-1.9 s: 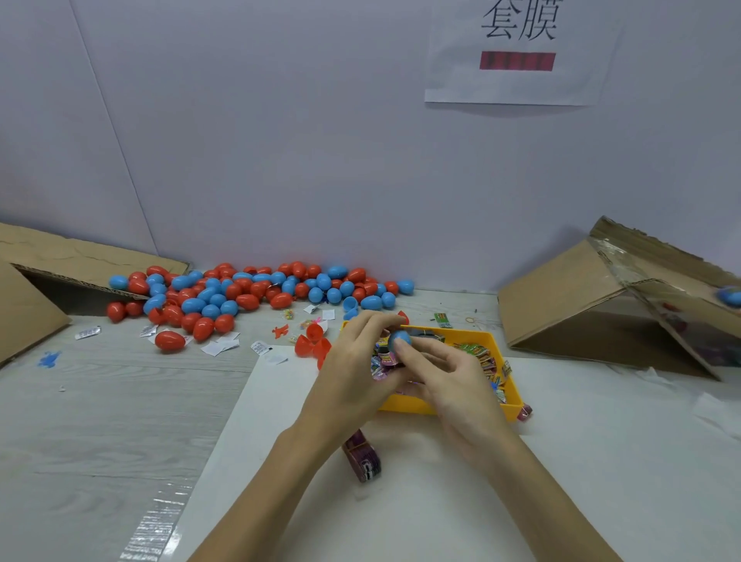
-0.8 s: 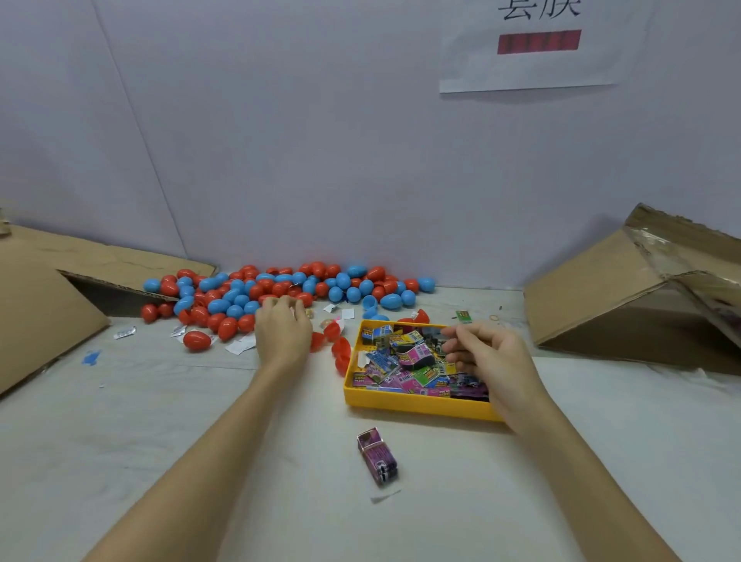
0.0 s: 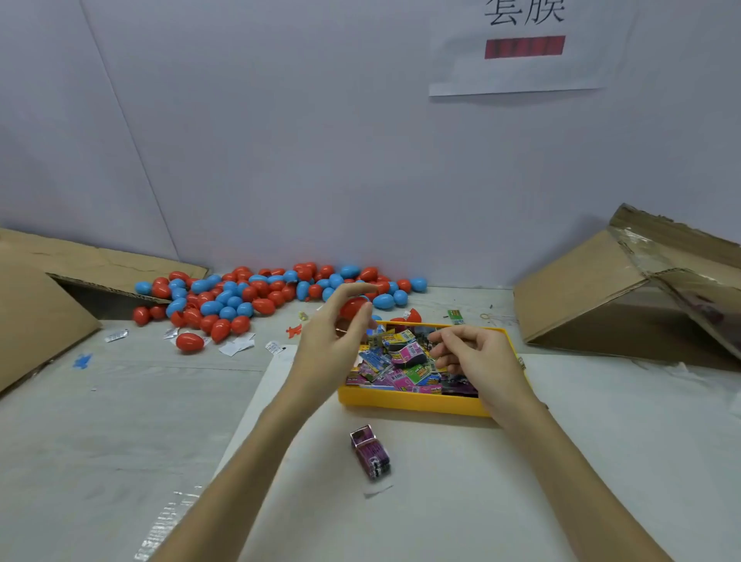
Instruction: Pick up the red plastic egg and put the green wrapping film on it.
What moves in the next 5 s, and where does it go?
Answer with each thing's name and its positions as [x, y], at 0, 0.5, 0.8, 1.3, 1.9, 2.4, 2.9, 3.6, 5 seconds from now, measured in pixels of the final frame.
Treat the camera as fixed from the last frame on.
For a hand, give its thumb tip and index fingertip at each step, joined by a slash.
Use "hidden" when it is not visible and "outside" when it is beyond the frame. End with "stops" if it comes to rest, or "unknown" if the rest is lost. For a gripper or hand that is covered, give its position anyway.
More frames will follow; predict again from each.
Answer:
red plastic egg: [354, 308] [396, 344] [398, 351] [377, 340] [376, 343] [372, 342] [367, 342] [363, 341] [395, 349]
green wrapping film: hidden hidden hidden hidden [440, 361] [433, 345] [440, 350] [406, 341] [414, 346]
left hand: [372, 307]/[373, 290] [398, 357]/[397, 312] [412, 363]/[408, 326] [386, 344]/[380, 325] [387, 348]/[378, 325] [376, 345]/[396, 342] [393, 355]/[400, 343] [403, 352]/[394, 337] [409, 358]/[399, 328]
right hand: [444, 332]/[430, 338] [404, 346]/[400, 334] [405, 339]/[404, 355] [429, 344]/[423, 339] [431, 354]/[434, 352] [444, 335]/[440, 335] [451, 337]/[446, 339] [425, 336]/[418, 333] [420, 334]/[413, 338]

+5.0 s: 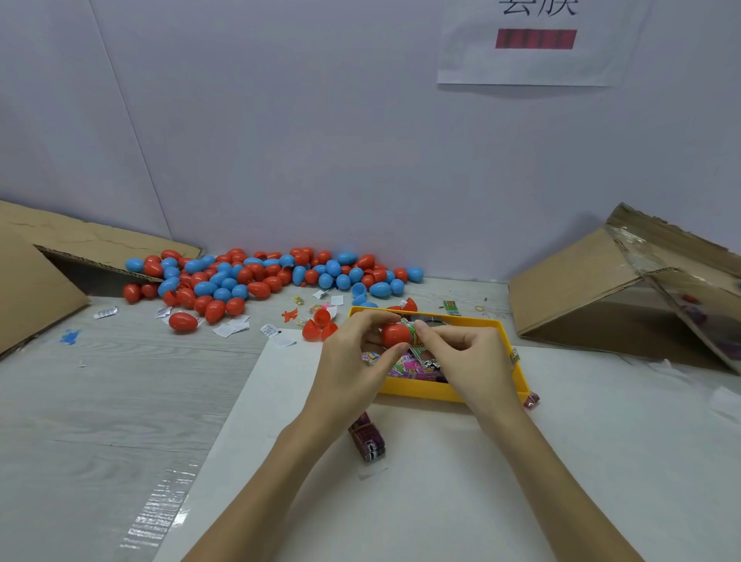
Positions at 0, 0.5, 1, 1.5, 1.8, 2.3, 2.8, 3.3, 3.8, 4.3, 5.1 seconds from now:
left hand: [409, 344]/[399, 315] [400, 331]/[397, 312] [398, 329]/[395, 306] [401, 326]/[405, 292] [393, 327]/[405, 303] [395, 323]/[402, 302] [391, 324]/[403, 307] [404, 332]/[412, 310] [396, 342]/[398, 314] [406, 345]/[387, 302] [352, 315]/[359, 316]
right hand: [420, 321]/[413, 325] [416, 323]/[417, 311] [410, 324]/[411, 312] [411, 316]/[393, 322] [406, 320]/[391, 324] [402, 321]/[379, 331] [400, 319]/[378, 333] [407, 313]/[384, 324] [389, 329]/[398, 322] [404, 323]/[404, 319] [473, 304]/[451, 300]

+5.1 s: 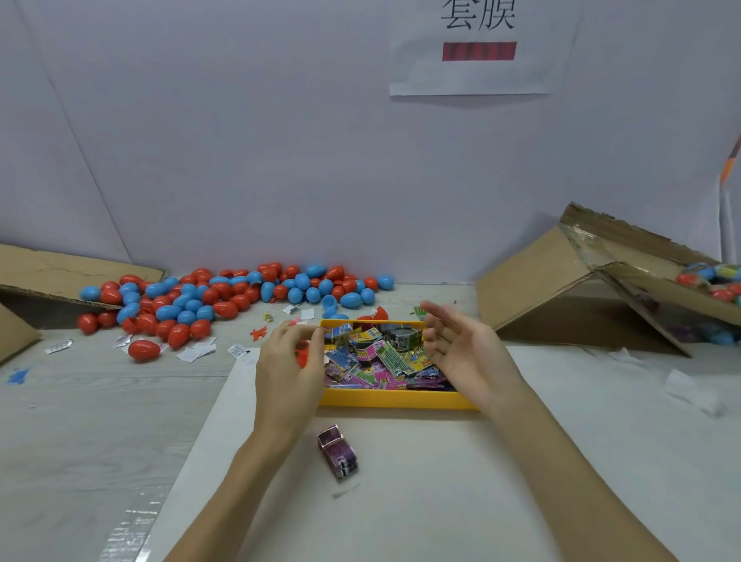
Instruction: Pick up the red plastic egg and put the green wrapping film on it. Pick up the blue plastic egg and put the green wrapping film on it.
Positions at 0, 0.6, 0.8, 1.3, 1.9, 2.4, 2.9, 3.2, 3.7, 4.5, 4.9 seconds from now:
blue plastic egg: [351, 300] [354, 321] [356, 330] [359, 354] [365, 339] [352, 343] [354, 343] [353, 343] [355, 343] [340, 348] [343, 337]
green wrapping film: [393, 358] [393, 358] [393, 358] [393, 358] [393, 360] [393, 362] [391, 350] [391, 346] [383, 345] [370, 342] [391, 339]
left hand: [317, 330]/[325, 331] [360, 299]/[353, 307] [360, 290]/[359, 294] [379, 358]/[371, 343] [369, 351]/[363, 329] [354, 353]/[356, 326] [356, 354]/[356, 325] [357, 352]/[355, 325] [360, 345]/[377, 330] [369, 347]/[365, 339] [352, 334]/[363, 310]
right hand: [435, 310]/[415, 308] [431, 315]/[415, 313] [431, 316]/[414, 313] [414, 323]/[398, 327] [384, 328]/[377, 332] [393, 353]/[388, 350] [401, 342]/[399, 348] [401, 344]/[397, 342] [388, 331]/[387, 347] [396, 313]/[384, 322] [396, 328]/[392, 326]

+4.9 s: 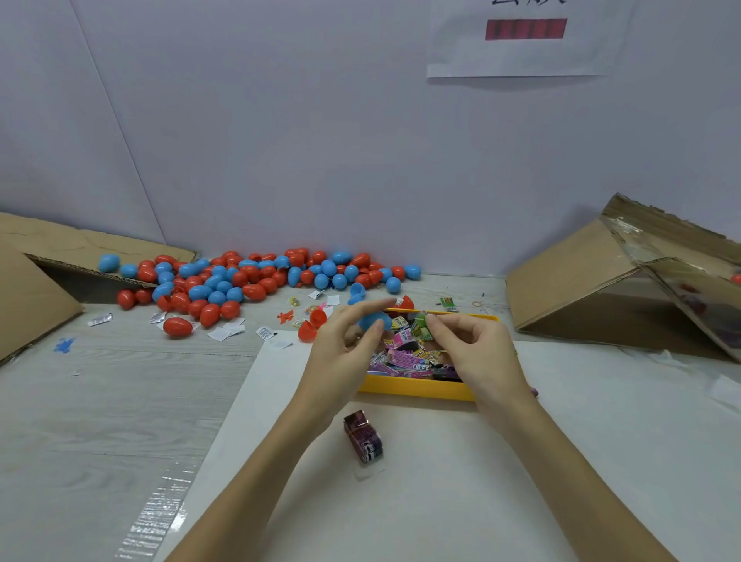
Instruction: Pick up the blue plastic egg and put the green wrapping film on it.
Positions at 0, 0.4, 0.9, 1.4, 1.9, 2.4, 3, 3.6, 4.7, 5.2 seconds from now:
blue plastic egg: [375, 322] [386, 322] [387, 323] [394, 320] [392, 321] [390, 321] [399, 317] [399, 319] [398, 320] [400, 335]
green wrapping film: [421, 327] [413, 331] [415, 330] [408, 321] [402, 319] [402, 319] [408, 333] [404, 333] [405, 321] [509, 269]
left hand: [383, 320]/[395, 296] [393, 325]/[390, 305] [395, 326]/[392, 307] [391, 325]/[389, 294] [387, 321]/[386, 295] [391, 323]/[386, 299] [398, 334]/[395, 288] [395, 321]/[404, 296] [395, 326]/[394, 300] [399, 341]/[402, 304]
right hand: [427, 316]/[423, 314] [420, 316]/[411, 316] [425, 312]/[412, 316] [410, 325]/[411, 309] [407, 327]/[411, 303] [405, 328]/[408, 303] [410, 319]/[398, 310] [406, 312]/[379, 326] [408, 325]/[402, 316] [402, 324]/[389, 333]

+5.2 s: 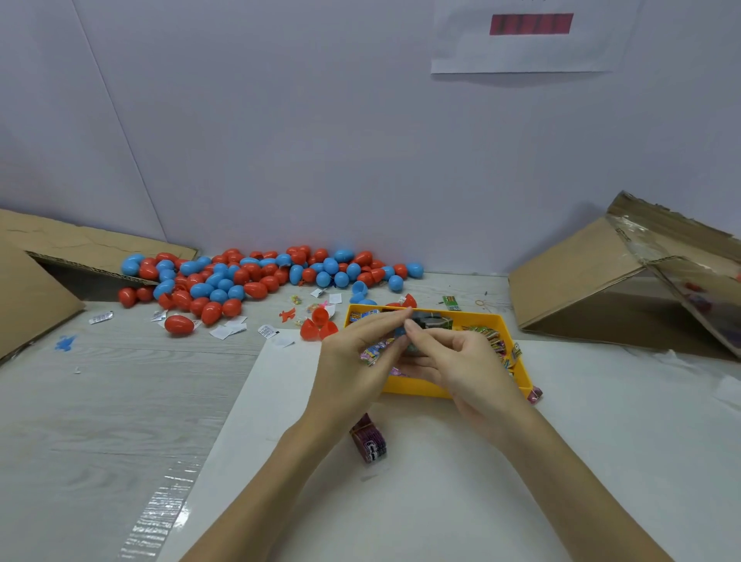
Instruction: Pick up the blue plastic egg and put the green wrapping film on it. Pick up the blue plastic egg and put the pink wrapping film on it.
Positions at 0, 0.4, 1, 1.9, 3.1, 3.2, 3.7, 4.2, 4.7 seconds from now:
blue plastic egg: [404, 334] [591, 226] hidden hidden hidden hidden hidden hidden hidden
green wrapping film: [514, 268] [598, 226] hidden hidden hidden hidden hidden hidden hidden
blue plastic egg: [323, 279] [323, 279] [323, 279] hidden [388, 322] [391, 324] [381, 319] [363, 319] [366, 311]
pink wrapping film: hidden hidden hidden hidden hidden hidden [409, 360] [407, 359] [414, 336]
open red plastic egg shell: [314, 323] [314, 323] [320, 306] [327, 286] [322, 293] stops
left hand: [403, 340]/[406, 302] [380, 321]/[389, 311] [331, 309]/[341, 309] [338, 283]/[338, 270] [386, 315]/[389, 315] [382, 313]/[393, 322] [386, 323]/[388, 307] [369, 326]/[370, 305] [361, 313]/[379, 298]
right hand: [406, 323]/[393, 331] [593, 230]/[552, 220] [465, 300]/[442, 320] [457, 303]/[438, 326] [411, 318]/[398, 298] [391, 334]/[385, 300] [428, 308]/[413, 311] [406, 356]/[418, 345] [422, 335]/[417, 335]

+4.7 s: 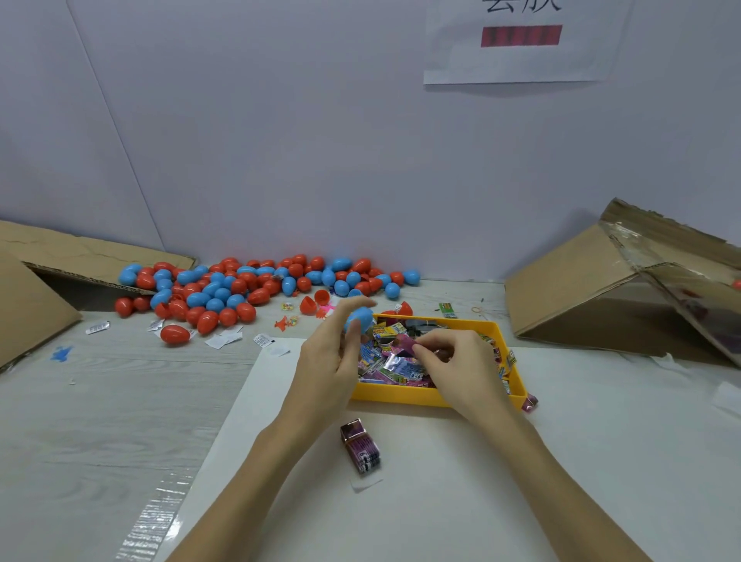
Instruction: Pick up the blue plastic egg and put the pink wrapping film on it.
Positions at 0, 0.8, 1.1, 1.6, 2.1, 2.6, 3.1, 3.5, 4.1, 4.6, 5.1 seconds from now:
blue plastic egg: [360, 320] [364, 320] [371, 329] [362, 326] [371, 331] [371, 340] [357, 330] [386, 337] [386, 338] [383, 333] [385, 326]
pink wrapping film: [408, 344] [393, 338] [389, 336] [411, 340] [406, 345] [401, 353] [408, 337] [409, 339] [401, 335] stops
left hand: [354, 322]/[373, 307] [388, 338]/[387, 339] [390, 340]/[391, 342] [364, 320]/[386, 308] [379, 330]/[396, 320] [400, 346]/[396, 350] [371, 320]/[387, 321] [384, 336]/[390, 326] [389, 342]/[389, 312] [387, 335]/[383, 321] [395, 342]/[381, 291]
right hand: [416, 343]/[411, 343] [433, 302]/[405, 340] [390, 333]/[388, 334] [412, 332]/[404, 328] [404, 342]/[405, 322] [392, 361]/[390, 322] [416, 323]/[407, 332] [418, 325]/[411, 338] [397, 335]/[402, 329] [399, 334]/[398, 319] [399, 328]/[387, 324]

